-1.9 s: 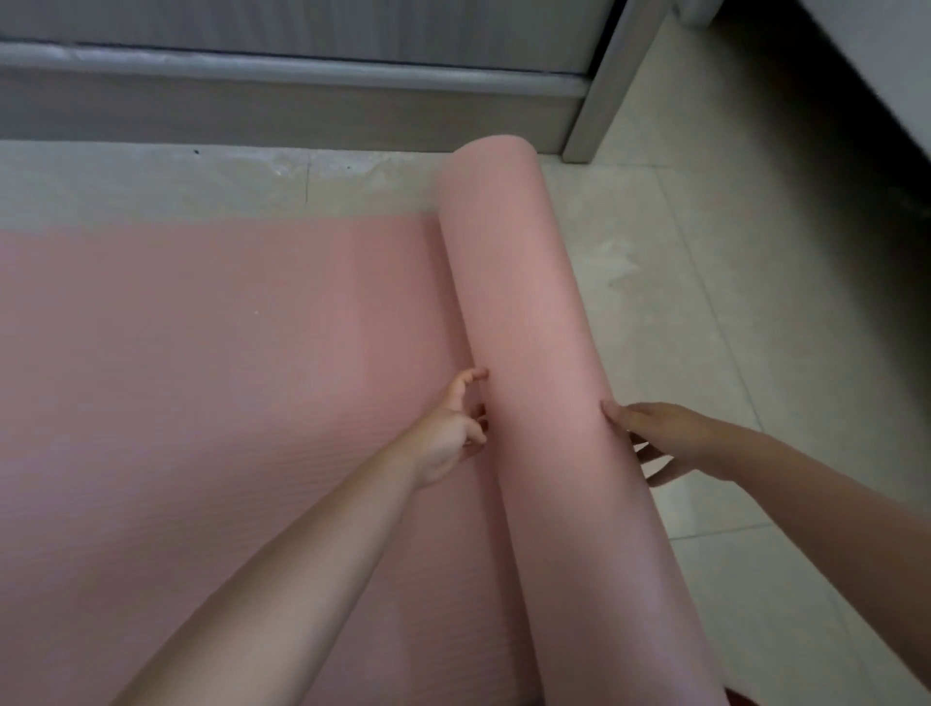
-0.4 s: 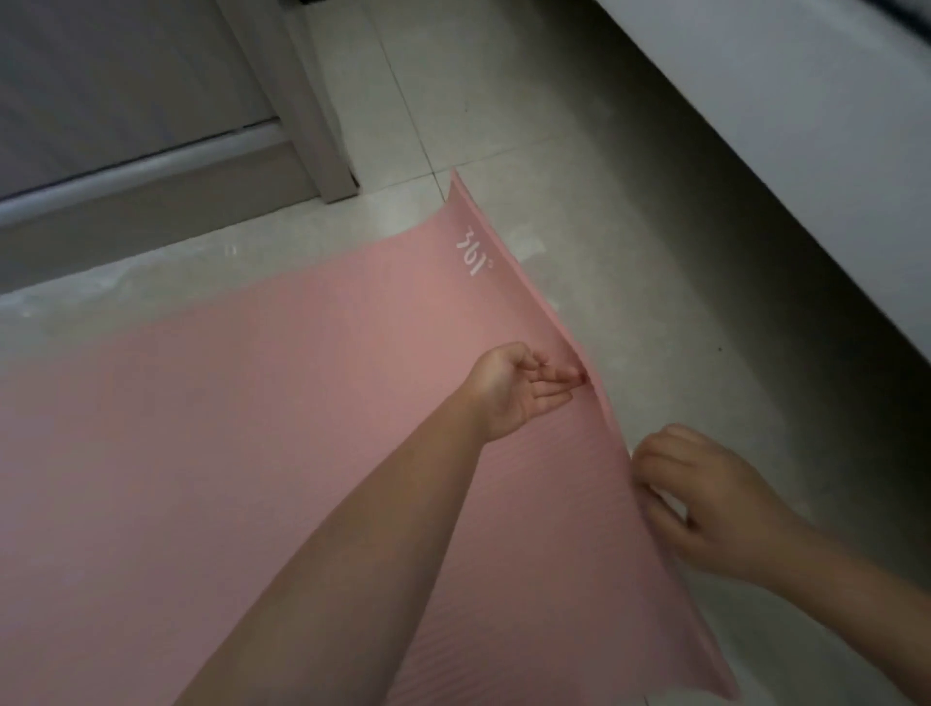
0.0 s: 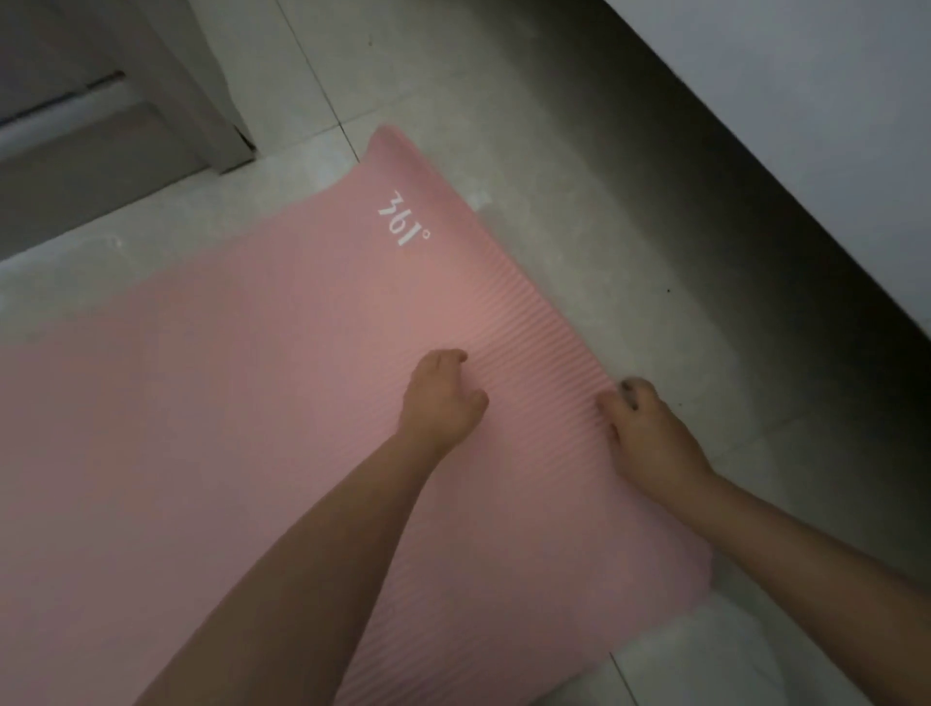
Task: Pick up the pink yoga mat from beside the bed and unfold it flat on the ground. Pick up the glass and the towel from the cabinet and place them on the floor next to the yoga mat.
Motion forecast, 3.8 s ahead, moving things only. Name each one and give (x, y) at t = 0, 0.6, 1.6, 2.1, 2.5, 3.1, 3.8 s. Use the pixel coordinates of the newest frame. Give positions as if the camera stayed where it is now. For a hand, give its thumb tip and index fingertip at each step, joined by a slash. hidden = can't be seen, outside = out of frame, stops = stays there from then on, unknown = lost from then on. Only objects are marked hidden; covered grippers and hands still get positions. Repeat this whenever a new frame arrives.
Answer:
pink yoga mat: (305, 444) (262, 508) (271, 461) (185, 516) outside stops
left hand: (479, 388)/(456, 354) (449, 486)/(409, 405) (373, 496)/(329, 419) (326, 533)/(314, 449) outside/(7, 583) unknown
right hand: (619, 433)/(606, 410) (641, 463)/(628, 437) (463, 322)/(475, 271) (428, 472)/(414, 417) (107, 572)/(97, 501) unknown

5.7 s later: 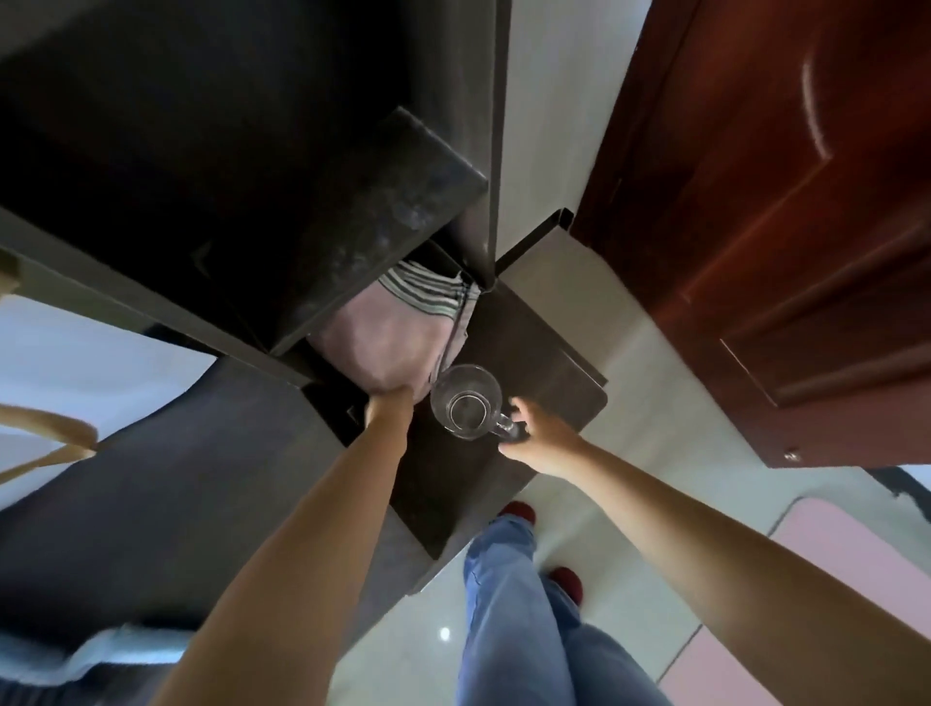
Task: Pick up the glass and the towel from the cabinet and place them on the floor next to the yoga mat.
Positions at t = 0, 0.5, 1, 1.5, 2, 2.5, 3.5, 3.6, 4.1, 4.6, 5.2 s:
pink towel with striped edge: (396, 329) (459, 338) (520, 346) outside outside outside outside outside outside outside outside
clear glass mug: (468, 403) (477, 435) (714, 505) outside outside outside outside outside outside outside outside
right hand: (496, 445)/(506, 401) (499, 435)/(506, 448) (710, 544)/(726, 549) outside outside outside outside outside outside outside outside

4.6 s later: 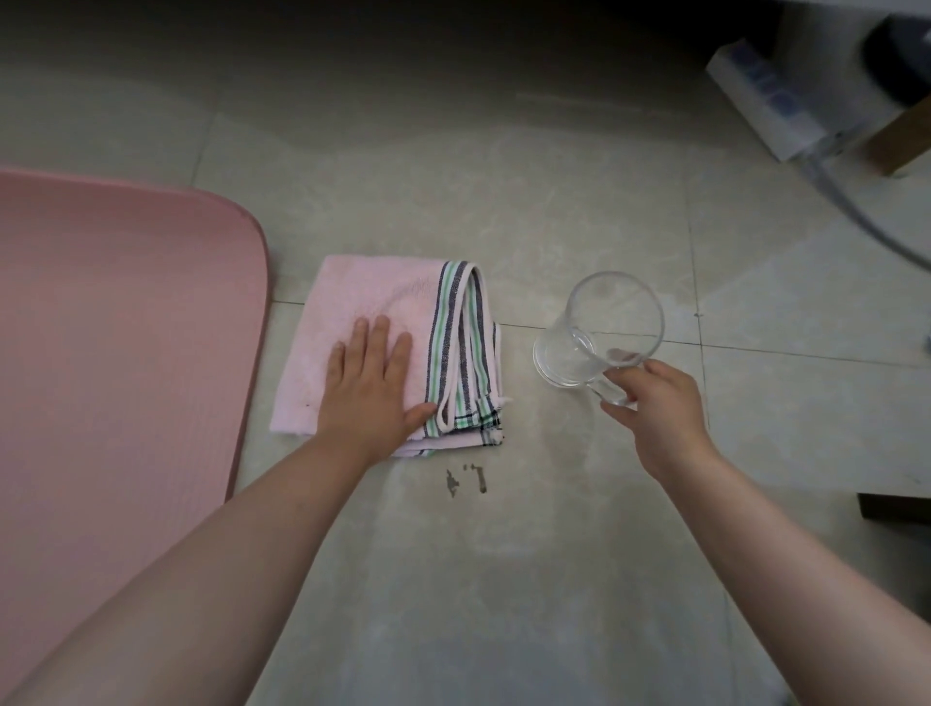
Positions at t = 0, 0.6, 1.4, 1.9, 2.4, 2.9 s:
pink yoga mat: (109, 386) (109, 386) (109, 386) outside outside outside
left hand: (433, 393)/(399, 321) (385, 351)/(363, 319) (130, 449)/(47, 405) (122, 451)/(42, 401) (122, 476)/(55, 432) (125, 466)/(51, 403)
right hand: (602, 376)/(609, 382) (610, 360)/(627, 307) (164, 299)/(153, 282) (148, 220)/(199, 227) (214, 220)/(210, 230) (204, 210)/(201, 194)

